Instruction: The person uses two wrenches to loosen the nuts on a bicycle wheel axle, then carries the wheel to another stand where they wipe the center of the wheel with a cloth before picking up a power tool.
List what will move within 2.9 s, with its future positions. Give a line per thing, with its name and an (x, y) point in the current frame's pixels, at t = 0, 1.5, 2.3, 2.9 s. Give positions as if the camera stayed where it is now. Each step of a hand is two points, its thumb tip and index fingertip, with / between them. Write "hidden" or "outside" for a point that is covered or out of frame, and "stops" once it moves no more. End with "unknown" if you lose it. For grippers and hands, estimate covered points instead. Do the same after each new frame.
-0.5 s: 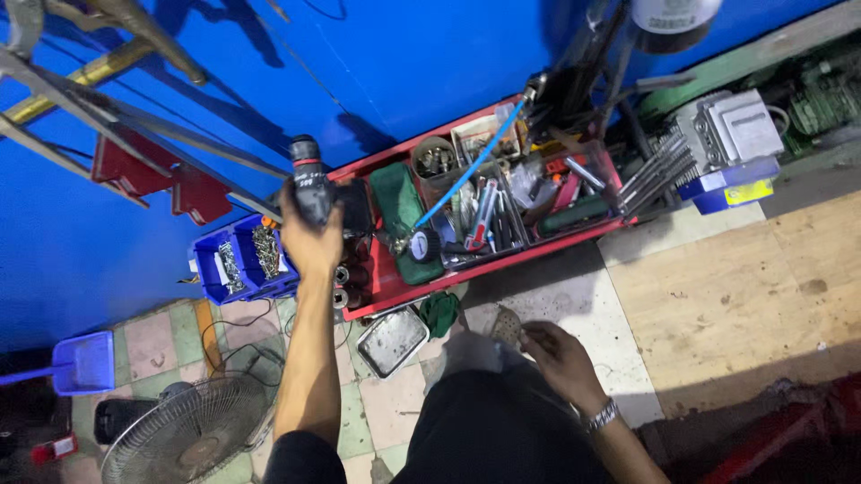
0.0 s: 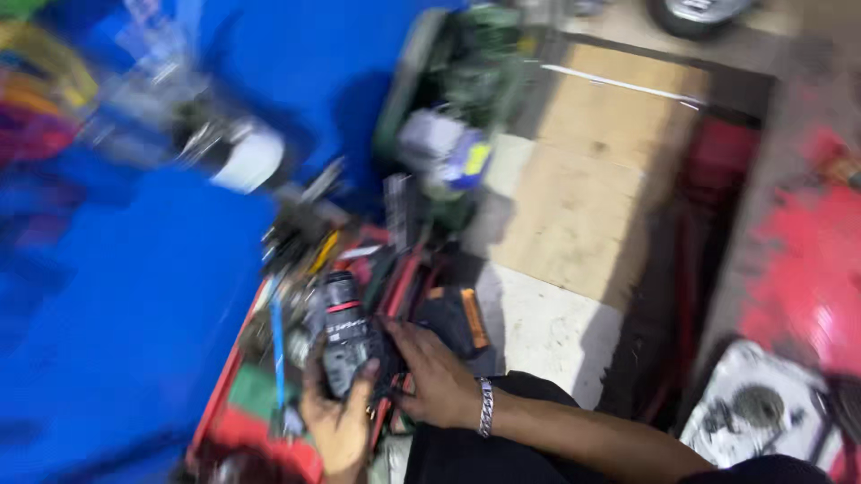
black and grey cordless drill: (350, 339) (765, 232) (813, 187) (793, 168)
right hand: (399, 389)/(386, 321) (736, 231)/(754, 238) (751, 191)/(778, 197) (724, 175)/(755, 177)

